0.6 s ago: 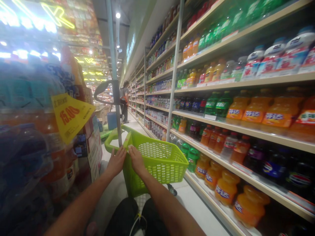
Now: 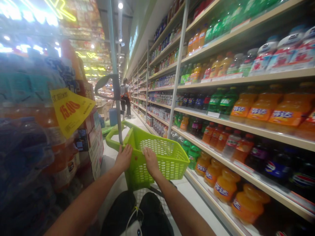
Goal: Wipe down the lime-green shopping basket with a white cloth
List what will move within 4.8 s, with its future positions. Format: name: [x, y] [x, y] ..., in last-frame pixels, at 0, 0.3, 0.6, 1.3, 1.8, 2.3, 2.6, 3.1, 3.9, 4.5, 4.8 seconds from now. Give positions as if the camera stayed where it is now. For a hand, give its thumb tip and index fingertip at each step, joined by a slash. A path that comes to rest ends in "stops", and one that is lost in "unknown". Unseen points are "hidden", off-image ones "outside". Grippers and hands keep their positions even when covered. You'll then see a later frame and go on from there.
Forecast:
white cloth: [144, 150] [144, 150] [154, 151] [163, 154] [172, 153] [172, 154] [157, 152] [114, 95] [118, 115] [124, 150] [128, 166]
left hand: [128, 157]/[133, 149] [136, 159]/[140, 150] [135, 160]/[139, 150] [140, 159]/[143, 150] [146, 164]/[150, 154] [151, 167]/[156, 157] [139, 161]/[144, 149] [121, 146]/[119, 132] [118, 154]/[118, 142] [117, 155]/[119, 142] [116, 157]/[119, 144]
right hand: [149, 158]/[143, 150] [148, 158]/[143, 149] [156, 160]/[151, 152] [166, 161]/[161, 153] [175, 162]/[170, 154] [175, 164]/[170, 154] [162, 161]/[156, 150] [122, 110]/[114, 103] [125, 126]/[118, 121] [130, 160]/[123, 156] [132, 174]/[127, 171]

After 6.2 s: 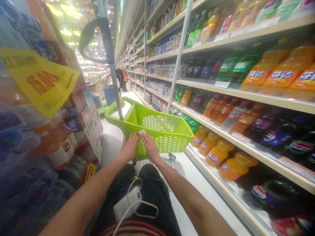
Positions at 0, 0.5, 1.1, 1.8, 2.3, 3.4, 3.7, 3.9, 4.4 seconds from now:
lime-green shopping basket cart: [150, 130] [152, 129] [152, 129] [153, 128] [153, 127] [152, 127] [151, 126] [153, 128] [155, 127]
white cloth: [142, 132] [148, 139] [156, 137] [161, 137] [168, 131] [176, 137] [178, 138] [176, 145] [187, 143]
left hand: [133, 148]/[138, 136] [142, 149]/[147, 138] [149, 148]/[154, 137] [153, 146]/[159, 135] [155, 145]/[161, 135] [165, 146]/[171, 137] [171, 146]/[178, 138] [172, 148]/[178, 141] [177, 147]/[183, 139]
right hand: [146, 143]/[141, 138] [152, 149]/[145, 144] [158, 147]/[153, 141] [163, 147]/[158, 140] [171, 143]/[166, 134] [180, 150]/[174, 141] [180, 149]/[175, 141] [180, 154]/[174, 147] [187, 154]/[183, 145]

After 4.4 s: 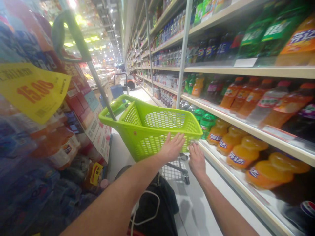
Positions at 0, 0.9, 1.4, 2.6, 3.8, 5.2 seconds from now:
lime-green shopping basket cart: [152, 127] [151, 128] [150, 128] [145, 132] [139, 138] [134, 141]
white cloth: [192, 143] [169, 145] [157, 141] [135, 136] [120, 122] [85, 95]
left hand: [177, 149]/[185, 140] [154, 145]/[161, 136] [143, 146]/[150, 135] [121, 147]/[126, 136] [107, 135]/[109, 122] [100, 137]/[99, 122]
right hand: [192, 156]/[188, 145] [172, 155]/[165, 146] [161, 152]/[154, 146] [139, 146]/[132, 143] [125, 134]/[117, 125] [96, 109]/[86, 105]

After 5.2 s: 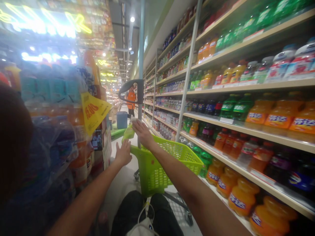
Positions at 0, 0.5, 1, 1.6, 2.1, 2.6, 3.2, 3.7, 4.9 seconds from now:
lime-green shopping basket cart: [160, 163] [164, 161] [162, 159] [160, 157] [159, 154] [156, 153] [154, 154] [151, 154] [150, 154]
white cloth: [133, 120] [147, 144] [157, 148] [158, 147] [147, 144] [150, 146] [150, 147] [164, 144] [162, 139]
left hand: [130, 155]/[130, 141] [128, 155]/[131, 142] [131, 154]/[134, 143] [139, 159]/[140, 145] [137, 156]/[136, 141] [149, 158]/[146, 144] [147, 155]/[147, 143] [142, 154]/[143, 140] [140, 157]/[142, 143]
right hand: [138, 131]/[131, 127] [150, 156]/[145, 147] [158, 160]/[156, 149] [158, 156]/[155, 146] [146, 156]/[142, 146] [153, 153]/[148, 144] [153, 153]/[148, 145] [167, 152]/[162, 145] [163, 148]/[158, 139]

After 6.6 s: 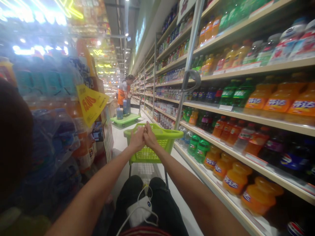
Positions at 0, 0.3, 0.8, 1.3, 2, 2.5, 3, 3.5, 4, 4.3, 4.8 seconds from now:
white cloth: [146, 128] [148, 134] [141, 135] [130, 133] [147, 133] [142, 130] [173, 130] [159, 131] [164, 137] [174, 130] [158, 131]
left hand: [145, 138]/[144, 127] [144, 137]/[145, 131] [143, 137]/[141, 130] [127, 133]/[131, 129] [143, 135]/[147, 130] [139, 145]/[140, 131] [136, 144]/[138, 131] unknown
right hand: [145, 132]/[147, 119] [153, 133]/[154, 127] [151, 135]/[151, 128] [152, 137]/[151, 129] [155, 137]/[153, 129] [140, 137]/[141, 131] [174, 135]/[170, 130] [163, 137]/[156, 133] [163, 138]/[160, 132] [178, 138]/[174, 129] [164, 140]/[158, 130]

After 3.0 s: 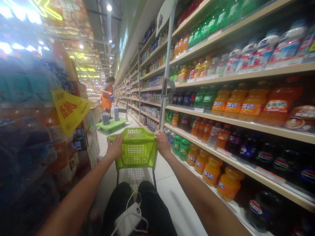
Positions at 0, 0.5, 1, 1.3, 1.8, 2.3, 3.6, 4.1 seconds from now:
lime-green shopping basket cart: [137, 147] [136, 148] [135, 148] [134, 148] [134, 148] [134, 149] [137, 142] [138, 141]
white cloth: [157, 133] [145, 135] [150, 140] [158, 133] [143, 135] [135, 137] [148, 130] [141, 130]
right hand: [158, 138]/[155, 134] [148, 141]/[142, 138] [148, 142]/[145, 136] [162, 141]/[158, 133] [149, 143]/[143, 134] [141, 145]/[133, 141] [151, 139]/[146, 130] [142, 140]/[137, 133]

